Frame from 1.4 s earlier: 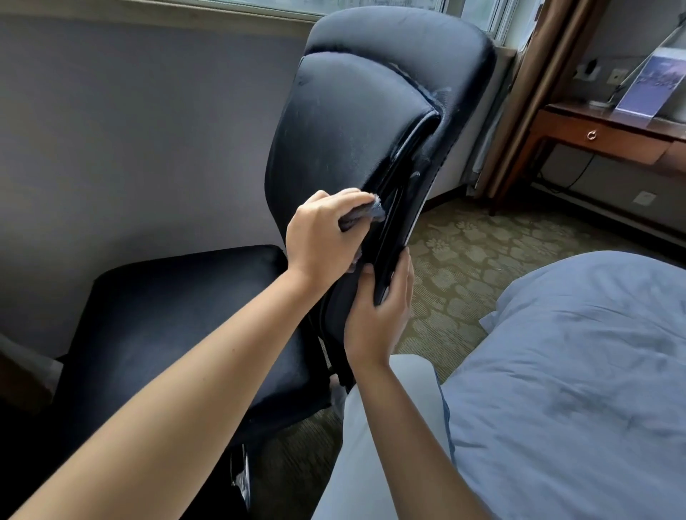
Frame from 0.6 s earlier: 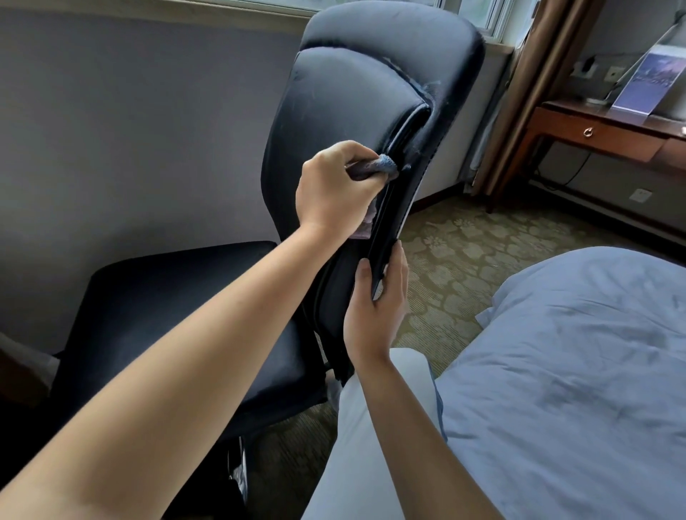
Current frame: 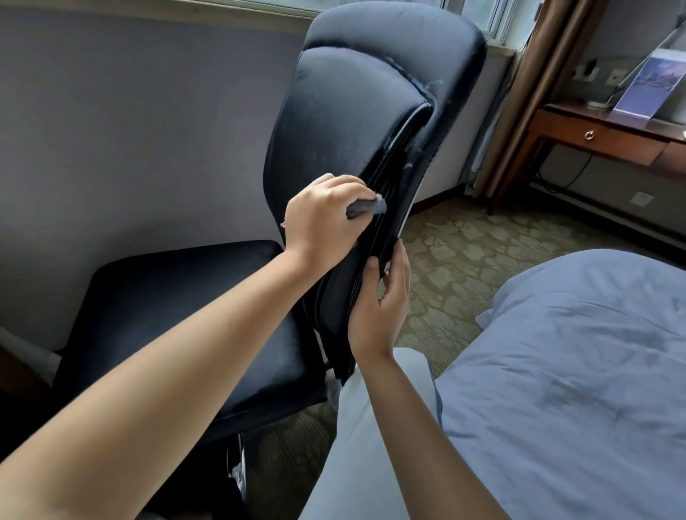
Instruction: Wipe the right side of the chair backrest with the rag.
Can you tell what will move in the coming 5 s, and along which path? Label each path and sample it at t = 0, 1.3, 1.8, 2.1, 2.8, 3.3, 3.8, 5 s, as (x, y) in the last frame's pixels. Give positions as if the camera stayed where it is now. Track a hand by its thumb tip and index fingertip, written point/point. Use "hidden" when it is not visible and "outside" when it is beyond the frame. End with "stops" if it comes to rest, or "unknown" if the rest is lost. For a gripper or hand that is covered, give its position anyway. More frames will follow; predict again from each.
gray-purple rag: (364, 207) (398, 151) (378, 179) (367, 204) (375, 212) (360, 233) (385, 195) (332, 249)
black leather office chair: (303, 253) (304, 248) (308, 250) (311, 250) (311, 247) (313, 244) stops
left hand: (369, 197)/(371, 199) (394, 144)/(408, 140) (375, 191)/(388, 190) (369, 217)/(378, 213) (364, 206)/(374, 195) (360, 229)/(366, 231) (371, 194)/(378, 188) (351, 259)/(361, 266)

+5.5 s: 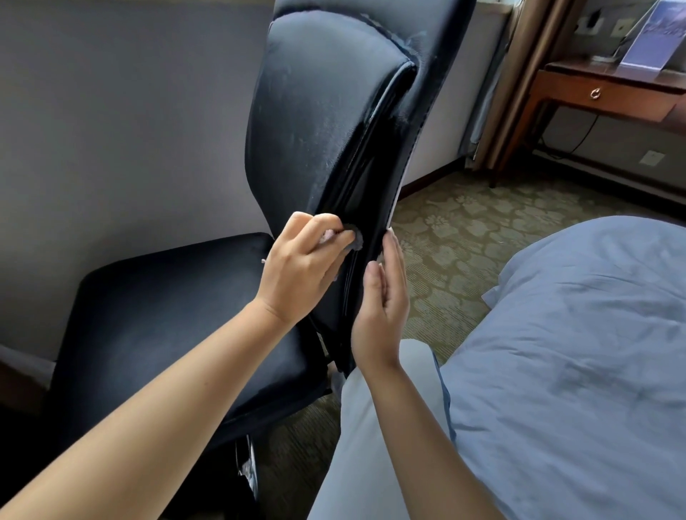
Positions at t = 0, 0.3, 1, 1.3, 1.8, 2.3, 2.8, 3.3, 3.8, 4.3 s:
gray-purple rag: (341, 238) (303, 249) (348, 237) (298, 265) (343, 253) (283, 291) (285, 288) (282, 314) (331, 297) (288, 345)
left hand: (345, 233)/(346, 227) (346, 238)/(355, 240) (342, 238)/(344, 222) (344, 256)/(351, 251) (339, 250)/(344, 243) (347, 277)/(338, 285) (345, 268)/(342, 269) (345, 297)/(340, 300) (337, 285)/(341, 282) (332, 320)/(336, 317)
right hand: (372, 265)/(389, 232) (378, 265)/(386, 233) (371, 277)/(374, 247) (378, 279)/(383, 247) (370, 286)/(375, 253) (377, 286)/(381, 251) (364, 303)/(373, 267) (365, 307)/(373, 272) (364, 309)/(372, 273) (368, 322)/(371, 291)

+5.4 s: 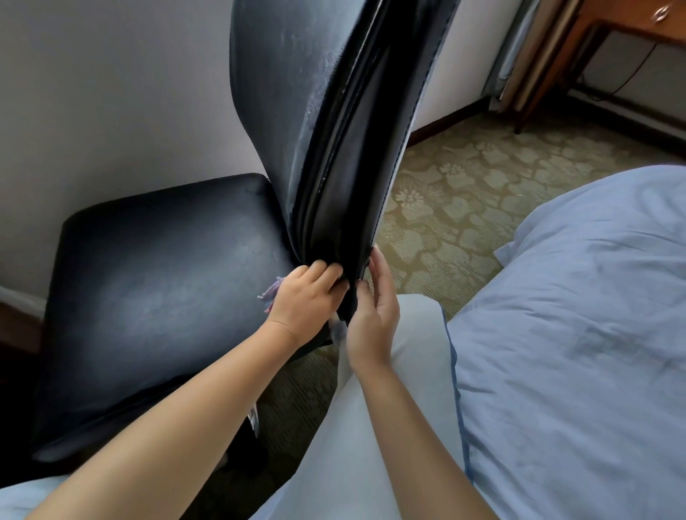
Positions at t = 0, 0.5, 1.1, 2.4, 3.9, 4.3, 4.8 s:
gray-purple rag: (279, 292) (345, 206) (322, 280) (311, 189) (319, 214) (316, 199) (317, 249)
left hand: (335, 282)/(339, 280) (343, 190)/(344, 189) (315, 279)/(325, 276) (327, 163)/(323, 151) (284, 189)/(294, 138) (283, 192)/(295, 146) (284, 210)/(295, 161)
right hand: (362, 283)/(374, 245) (360, 273)/(370, 249) (359, 279)/(352, 262) (328, 195)/(345, 147) (313, 229)/(322, 188) (314, 206)/(333, 167) (308, 265)/(312, 229)

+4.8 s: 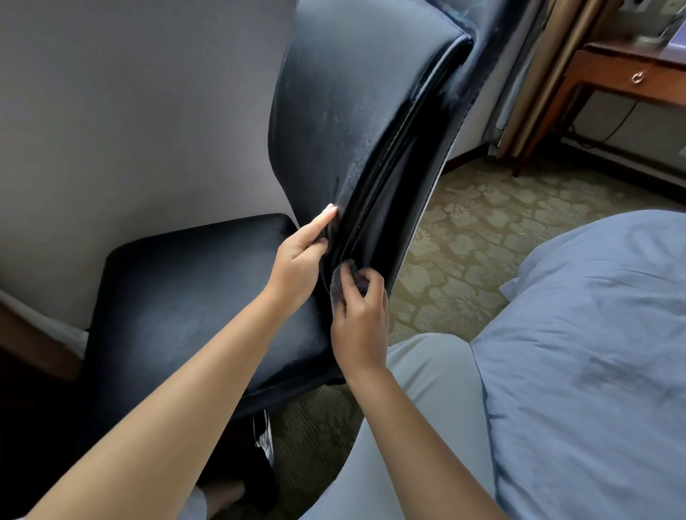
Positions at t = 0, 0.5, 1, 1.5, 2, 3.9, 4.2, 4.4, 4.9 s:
gray-purple rag: (347, 282) (353, 264) (348, 297) (351, 315) (353, 315) hidden (361, 300) (367, 287) (365, 292)
black leather office chair: (318, 223) (311, 223) (305, 221) (309, 221) (306, 220) stops
left hand: (321, 249)/(331, 209) (330, 242)/(341, 206) (342, 242)/(339, 201) (367, 248)/(333, 193) (365, 251)/(335, 189) (356, 249)/(326, 210) stops
right hand: (338, 296)/(344, 265) (353, 264)/(367, 234) (352, 291)/(364, 268) (360, 308)/(371, 293) (364, 306)/(368, 306) unknown

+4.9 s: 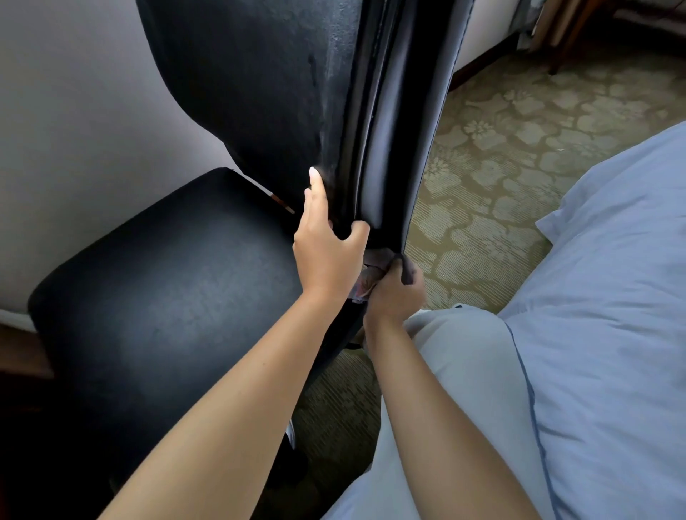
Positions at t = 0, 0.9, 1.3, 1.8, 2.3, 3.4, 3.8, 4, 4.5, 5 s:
gray-purple rag: (375, 271) (376, 284) (372, 281) (350, 282) (352, 211) (361, 166) (363, 112) (376, 87) outside outside
black leather office chair: (274, 192) (276, 194) (279, 193) (271, 191) (259, 189) (265, 196) (266, 195) (267, 187) (269, 176) (262, 179)
left hand: (356, 226)/(308, 170) (356, 232)/(308, 177) (357, 241)/(311, 184) (312, 209)/(312, 183) (303, 186)/(323, 164) (295, 149)/(323, 125) (298, 149)/(320, 126) (308, 185)/(306, 113) (385, 153)/(316, 49) (376, 160)/(321, 38)
right hand: (396, 262)/(393, 256) (392, 275)/(383, 272) (369, 276)/(363, 273) (363, 266)/(369, 253) (361, 196)/(385, 185) (372, 148)/(411, 117) (387, 81)/(434, 40) (389, 65)/(427, 12) (383, 26)/outside outside

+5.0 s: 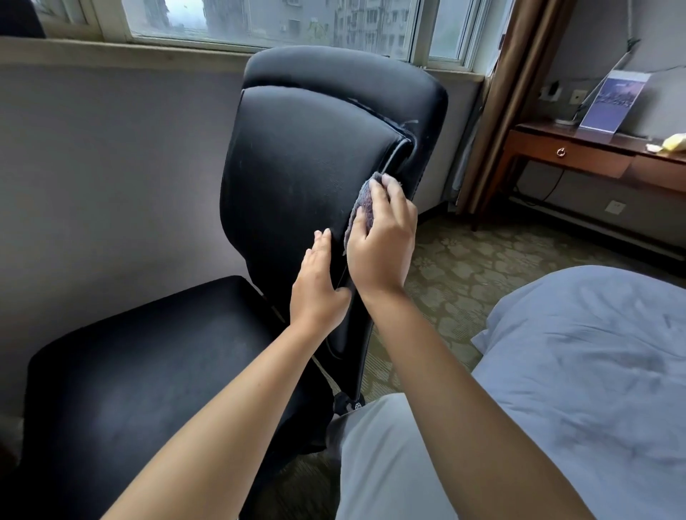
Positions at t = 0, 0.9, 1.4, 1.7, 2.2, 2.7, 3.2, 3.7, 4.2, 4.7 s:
gray-purple rag: (363, 208) (367, 206) (365, 201) (360, 226) (369, 218) (371, 202) (368, 234) (359, 236) (368, 219) (382, 213)
left hand: (347, 283)/(324, 225) (318, 322)/(319, 251) (354, 273)/(339, 209) (358, 267)/(347, 207) (346, 282)/(345, 210) (343, 287)/(343, 211) (344, 286)/(342, 218) (320, 243)/(334, 222) (332, 205)/(343, 187) (357, 219)/(364, 160)
right hand: (368, 207)/(374, 181) (377, 195)/(383, 170) (371, 193)/(376, 171) (365, 221)/(369, 201) (387, 181)/(392, 168) (397, 157)/(401, 146) (378, 218)/(384, 197) (386, 214)/(392, 187) (393, 221)/(389, 197) (417, 225)/(407, 206)

